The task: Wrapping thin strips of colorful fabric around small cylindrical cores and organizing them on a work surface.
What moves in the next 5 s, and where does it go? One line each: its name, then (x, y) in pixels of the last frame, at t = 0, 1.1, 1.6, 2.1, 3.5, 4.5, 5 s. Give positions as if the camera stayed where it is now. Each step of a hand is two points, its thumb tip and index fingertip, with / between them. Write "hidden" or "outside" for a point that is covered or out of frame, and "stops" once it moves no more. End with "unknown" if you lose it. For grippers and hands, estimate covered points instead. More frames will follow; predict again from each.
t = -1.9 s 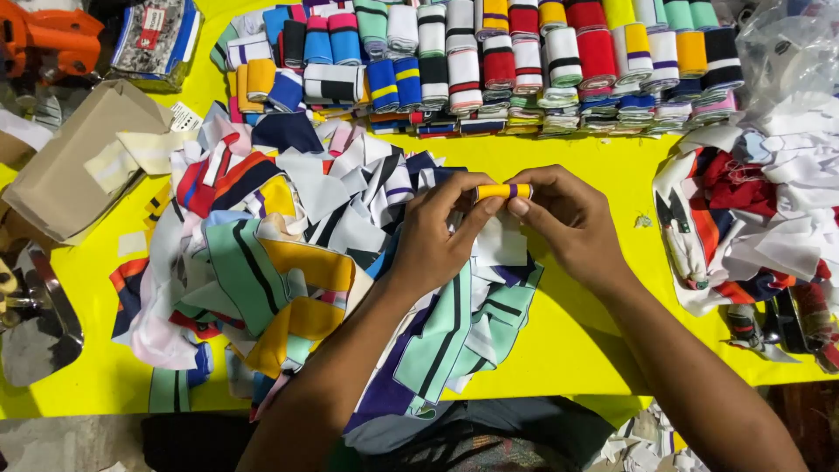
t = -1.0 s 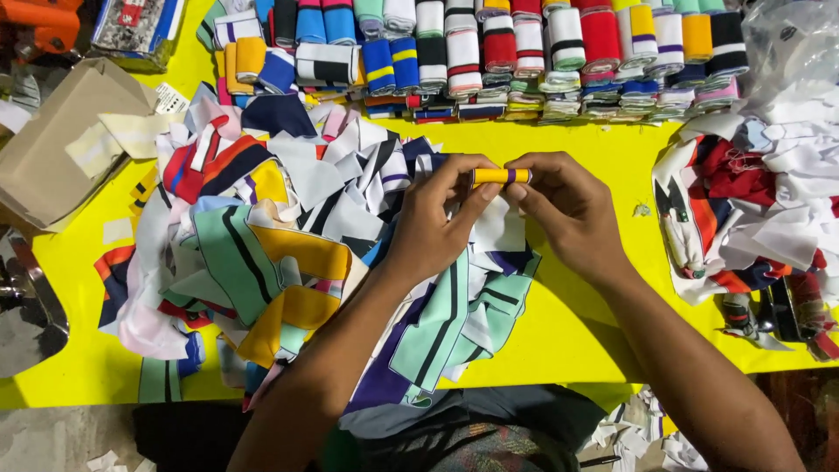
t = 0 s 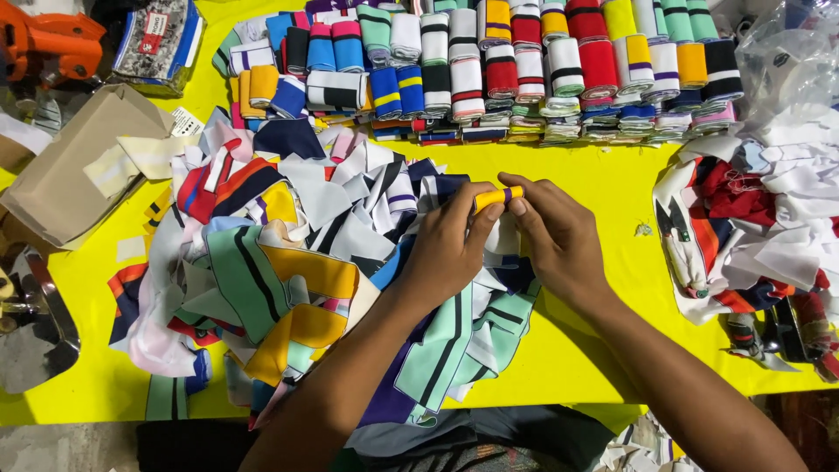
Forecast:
yellow, purple and white fabric roll: (498, 197) (504, 197) (497, 204) (502, 200) (505, 194) (506, 196) (544, 83)
left hand: (497, 208)/(495, 192) (496, 214)/(497, 189) (492, 214)/(492, 191) (499, 216)/(495, 193) (497, 208)/(497, 184) (501, 212)/(496, 197) (519, 209)/(518, 186)
right hand: (517, 205)/(503, 175) (523, 215)/(511, 188) (521, 218)/(509, 192) (520, 214)/(508, 188) (518, 213)/(507, 181) (525, 204)/(531, 163) (555, 58)/(556, 55)

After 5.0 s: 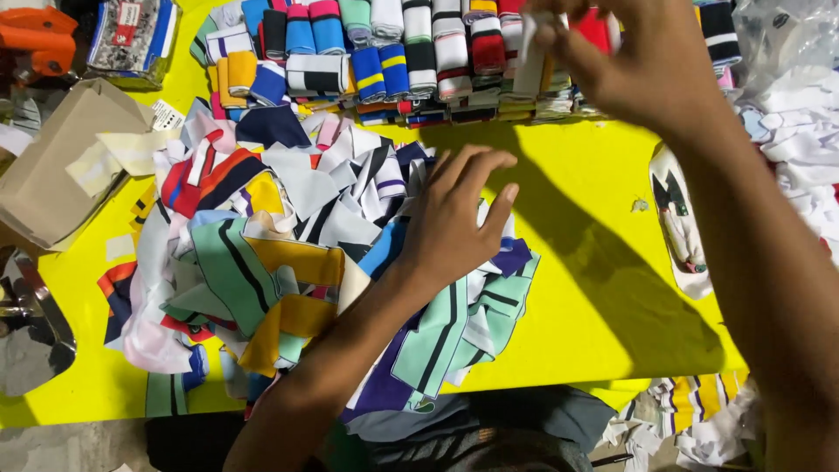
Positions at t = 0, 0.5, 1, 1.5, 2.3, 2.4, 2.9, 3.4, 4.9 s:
yellow, purple and white fabric roll: (532, 55) (517, 39) (514, 47) stops
black and white fabric strip: (345, 226) (345, 226) (345, 226) (367, 233) (531, 192) (533, 184) (533, 194) (499, 250) (555, 169)
left hand: (511, 189)/(509, 165) (502, 120)/(505, 65) (478, 129)/(479, 95) (341, 247)/(364, 241) (450, 232)/(446, 220) (472, 238)/(472, 223) (504, 224)/(515, 202) (486, 205)/(489, 171) (501, 250)/(472, 263)
right hand: (542, 27)/(544, 24) (522, 38)/(508, 12) (536, 39)/(515, 36) (369, 252)/(358, 237) (592, 153)/(574, 140) (600, 145)/(583, 134) (599, 166)/(581, 147) (551, 334)/(545, 346) (547, 151)/(497, 125)

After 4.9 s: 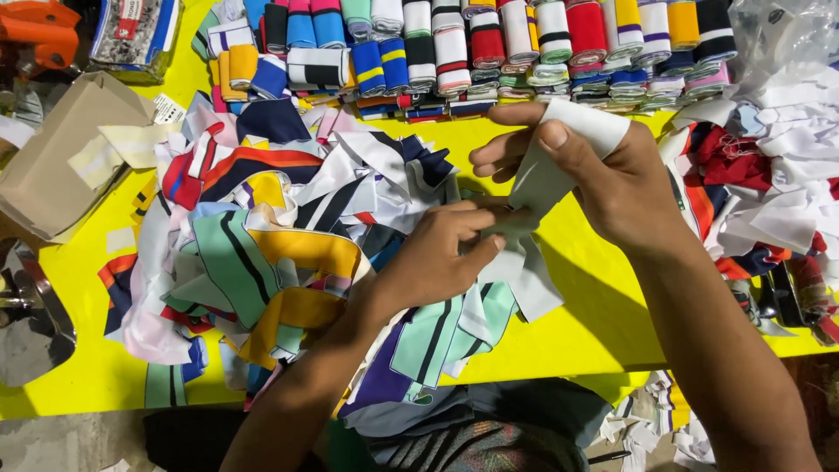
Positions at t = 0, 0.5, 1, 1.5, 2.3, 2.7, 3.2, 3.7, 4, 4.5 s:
black and white fabric strip: (557, 157) (514, 156) (502, 162) (488, 184) (485, 164) (490, 181) (486, 174) (487, 171) (489, 170) (490, 177)
left hand: (503, 239)/(473, 253) (483, 226)/(470, 226) (504, 213)/(494, 210) (491, 174)/(475, 209) (473, 165)/(478, 166) (458, 165)/(483, 160) (466, 174)/(475, 150) (469, 173)/(474, 160) (470, 176)/(474, 161) (455, 170)/(473, 166)
right hand: (549, 135)/(500, 111) (490, 167)/(437, 132) (490, 170)/(436, 138) (521, 153)/(507, 158) (507, 175)/(492, 157) (517, 172)/(499, 155) (518, 164)/(495, 140) (495, 185)/(489, 160) (502, 184)/(493, 165) (510, 178)/(502, 159)

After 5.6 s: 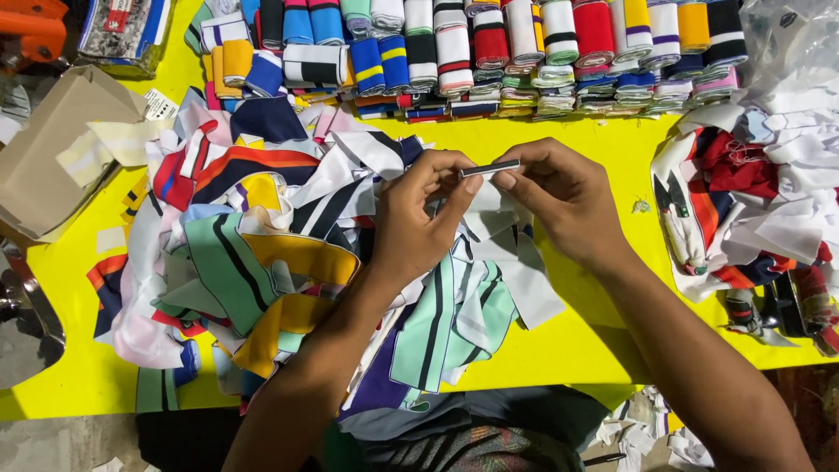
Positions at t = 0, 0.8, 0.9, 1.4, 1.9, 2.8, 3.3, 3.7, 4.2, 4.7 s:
left hand: (473, 180)/(470, 166) (473, 183)/(481, 173) (470, 180)/(482, 173) (476, 182)/(477, 167) (475, 181)/(481, 169) (469, 178)/(477, 165) (450, 177)/(478, 172) (463, 178)/(468, 154) (477, 185)/(474, 166) (473, 183)/(476, 170)
right hand: (506, 184)/(496, 163) (506, 178)/(492, 152) (501, 187)/(492, 173) (501, 186)/(496, 169) (503, 185)/(495, 169) (505, 181)/(496, 163) (525, 184)/(508, 166) (509, 179)/(498, 165) stops

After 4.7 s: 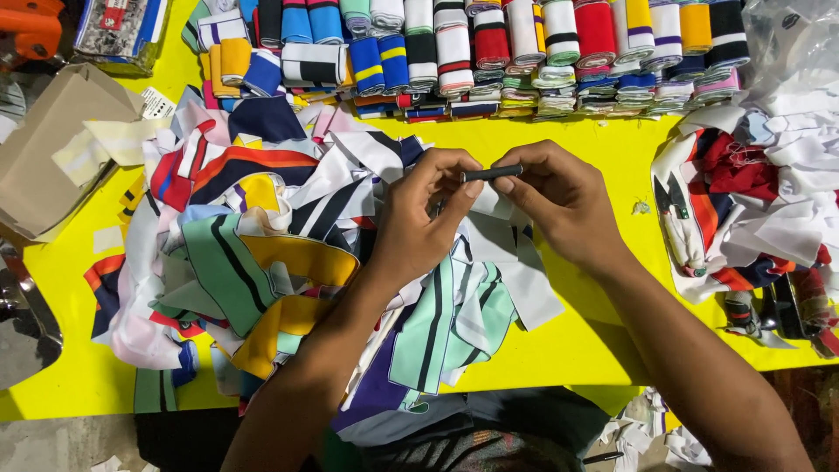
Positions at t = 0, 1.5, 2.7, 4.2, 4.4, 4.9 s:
left hand: (473, 184)/(476, 171) (473, 185)/(477, 168) (470, 184)/(474, 165) (490, 192)/(487, 146) (473, 183)/(471, 169) (477, 182)/(473, 170)

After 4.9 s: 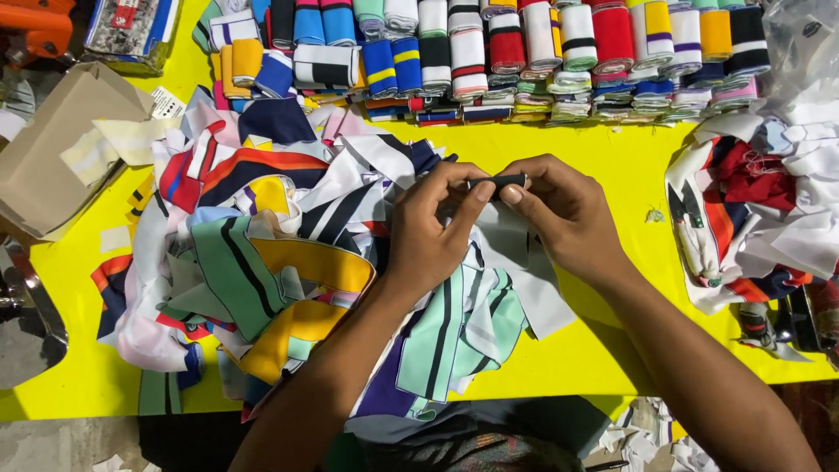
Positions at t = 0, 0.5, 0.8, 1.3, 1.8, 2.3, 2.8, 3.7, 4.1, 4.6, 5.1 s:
left hand: (488, 190)/(483, 178) (489, 192)/(488, 176) (488, 194)/(490, 177) (488, 198)/(489, 188) (493, 194)/(488, 174) (489, 193)/(484, 177) (489, 197)/(487, 174) (486, 197)/(491, 173) (503, 203)/(498, 160) (491, 195)/(482, 185) (495, 200)/(490, 176)
right hand: (511, 188)/(496, 174) (513, 194)/(503, 175) (519, 191)/(512, 170) (531, 198)/(508, 184) (512, 185)/(497, 175) stops

